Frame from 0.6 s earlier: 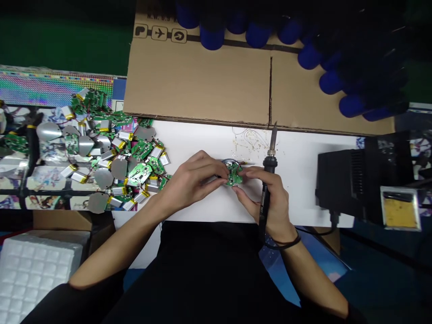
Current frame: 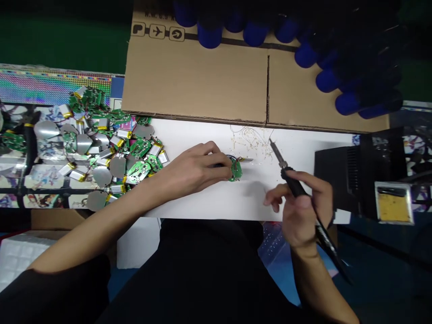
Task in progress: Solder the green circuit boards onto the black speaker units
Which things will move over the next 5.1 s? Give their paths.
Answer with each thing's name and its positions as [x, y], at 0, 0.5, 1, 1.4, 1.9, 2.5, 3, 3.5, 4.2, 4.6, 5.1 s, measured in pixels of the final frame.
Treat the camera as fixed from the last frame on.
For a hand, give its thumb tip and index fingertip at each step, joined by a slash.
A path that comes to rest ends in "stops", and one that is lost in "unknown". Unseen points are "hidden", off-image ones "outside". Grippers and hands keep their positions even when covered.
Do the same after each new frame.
black soldering iron: [300, 196] [292, 233] [290, 236] [290, 238] [298, 243] [309, 209] [307, 207] [353, 99] [270, 169] [271, 188] [323, 166]
black and blue speaker unit: [232, 167] [234, 167] [231, 167] [230, 168] [231, 168] hidden hidden [89, 21] hidden hidden hidden
green circuit board: [235, 169] [237, 169] [235, 169] [235, 170] [235, 170] [251, 166] hidden outside hidden hidden hidden
black and blue speaker unit: hidden hidden hidden hidden hidden hidden hidden hidden [236, 152] [228, 180] [236, 183]
green circuit board: hidden hidden hidden hidden hidden hidden hidden hidden hidden [160, 138] [235, 155]
left hand: [230, 179]/[232, 179] [230, 180]/[232, 180] [231, 179]/[232, 181] [232, 179]/[231, 180] [231, 179]/[231, 179] [230, 185]/[229, 176] [188, 138]/[174, 121] [110, 45]/[89, 26] [156, 151]/[162, 140] [173, 137]/[162, 133] [240, 167]/[241, 154]
right hand: [294, 194]/[291, 177] [269, 221]/[273, 212] [264, 217]/[267, 207] [264, 216]/[266, 207] [276, 224]/[280, 215] [296, 191]/[305, 190] [294, 191]/[298, 190] [325, 101]/[330, 88] [248, 169]/[247, 169] [236, 189]/[247, 184] [264, 158]/[298, 150]

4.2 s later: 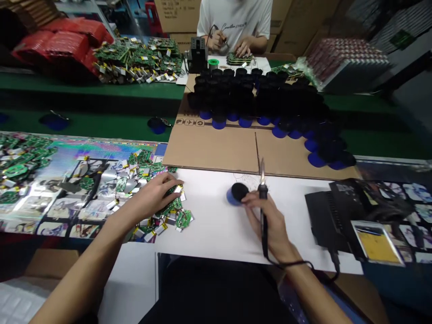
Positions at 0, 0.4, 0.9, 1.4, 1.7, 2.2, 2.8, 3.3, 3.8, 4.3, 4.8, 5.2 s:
black soldering iron: [264, 207] [265, 221] [288, 203] [285, 211] [279, 202] [282, 208] [273, 204] [299, 215] [272, 224] [265, 218] [267, 211] [264, 218]
black and blue speaker unit: [238, 193] [233, 215] [238, 215] [238, 215] [238, 215] [238, 215] [238, 215] [236, 216] [244, 214] [247, 210] [247, 202] [249, 203]
green circuit board: hidden [189, 183] [236, 195] [241, 201] [245, 194] [242, 204] [246, 200] [270, 207] [250, 220] [247, 210] [247, 206] [246, 210]
left hand: [181, 192]/[185, 184] [197, 183]/[190, 180] [240, 204]/[241, 195] [231, 200]/[242, 204] [232, 205]/[248, 197] [238, 196]/[239, 185] [247, 196]/[242, 191] [224, 224]/[245, 212] [243, 222]/[242, 203] [240, 205]/[240, 206] [236, 202]/[242, 200] [241, 207]/[247, 208]
right hand: [248, 207]/[246, 206] [240, 223]/[246, 217] [253, 197]/[272, 193] [247, 221]/[268, 205] [244, 204]/[264, 195] [258, 204]/[263, 201] [245, 216]/[254, 199] [266, 217]/[284, 203] [249, 229]/[255, 218] [248, 223]/[248, 210] [250, 215]/[250, 204] [247, 219]/[248, 210]

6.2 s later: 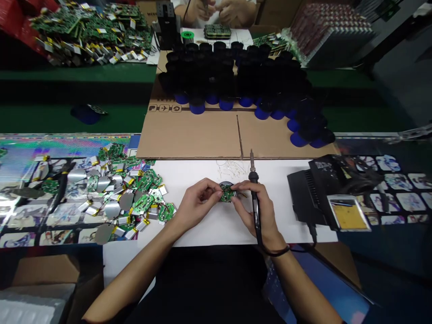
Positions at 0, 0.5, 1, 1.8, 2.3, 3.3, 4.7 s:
black soldering iron: [255, 196] [254, 195] [255, 196] [284, 197] [278, 211] [275, 210] [268, 207]
right hand: [233, 198]/[239, 187] [227, 192]/[238, 184] [227, 193]/[239, 186] [275, 191]/[274, 180] [258, 208]/[261, 203] [254, 207]/[258, 204] [256, 200]/[254, 184]

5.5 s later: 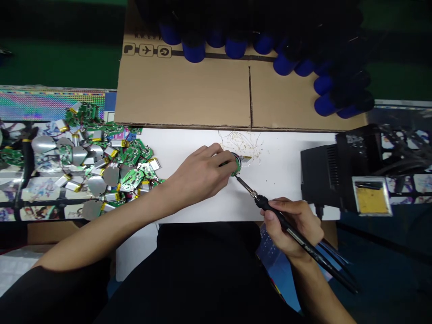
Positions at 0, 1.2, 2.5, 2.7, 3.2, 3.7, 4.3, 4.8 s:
black soldering iron: [287, 227] [309, 229] [308, 52] [311, 74] [249, 192] [260, 164] [292, 179] [252, 186]
black and blue speaker unit: [232, 163] [233, 163] [45, 43] [47, 54] [21, 50] stops
green circuit board: [236, 166] [237, 164] [40, 27] [41, 38] [23, 40] stops
black and blue speaker unit: hidden hidden [290, 72] [282, 65] [218, 184] [222, 188] [220, 183] [225, 174]
green circuit board: hidden hidden hidden hidden [62, 112] [221, 151] [257, 173] [229, 180]
left hand: [227, 171]/[230, 171] [227, 171]/[229, 171] [78, 58]/[58, 57] [70, 64]/[63, 63] [75, 110]/[64, 109] [221, 154]/[203, 155] [228, 198]/[224, 165] [219, 184]/[223, 174]
right hand: [263, 210]/[268, 204] [283, 207]/[290, 205] [287, 67]/[293, 51] [282, 81]/[287, 73] [232, 198]/[229, 198] [216, 178]/[232, 161] [254, 186]/[274, 170] [232, 191]/[230, 178]

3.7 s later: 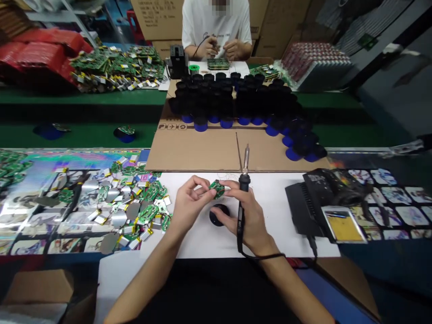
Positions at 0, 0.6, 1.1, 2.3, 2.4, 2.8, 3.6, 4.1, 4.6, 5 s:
black soldering iron: [243, 196] [272, 209] [245, 217] [251, 211] [251, 211] [247, 213] [282, 222] [270, 226] stops
black and blue speaker unit: [219, 214] [219, 215] [223, 206] stops
green circuit board: [217, 188] [246, 205] [226, 212] stops
left hand: [217, 190]/[206, 191] [227, 230]/[222, 199] [219, 215]/[221, 206] [225, 213]/[223, 210] [224, 211]/[224, 212] [221, 210]/[219, 212] [216, 211]/[218, 215] stops
right hand: [215, 208]/[223, 194] [246, 216]/[257, 201] [230, 222]/[226, 209] [225, 210]/[236, 203] [225, 210]/[236, 203] [224, 214]/[232, 206] [266, 215]/[268, 211] [253, 226]/[255, 219] stops

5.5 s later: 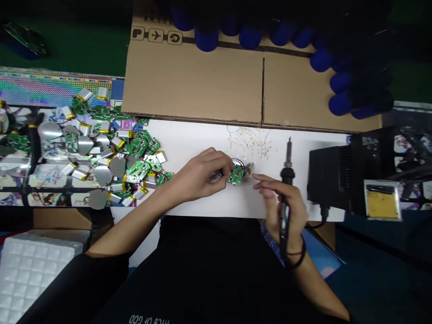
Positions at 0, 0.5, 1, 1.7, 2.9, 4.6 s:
black soldering iron: [286, 200] [270, 176] [316, 193] [290, 229] [319, 237] [318, 171]
black and blue speaker unit: [236, 169] [236, 162] [237, 161] [238, 161] [240, 161] [76, 41]
green circuit board: [236, 175] [239, 166] [241, 164] [242, 164] [243, 163] [81, 29]
left hand: [225, 176]/[228, 180] [231, 175]/[234, 173] [233, 172]/[233, 171] [233, 171]/[231, 171] [232, 170]/[233, 170] [88, 45]/[68, 38]
right hand: [262, 192]/[264, 186] [243, 178]/[250, 168] [321, 195]/[320, 173] [266, 209]/[271, 206] [295, 213]/[301, 211] [296, 151]/[312, 131]

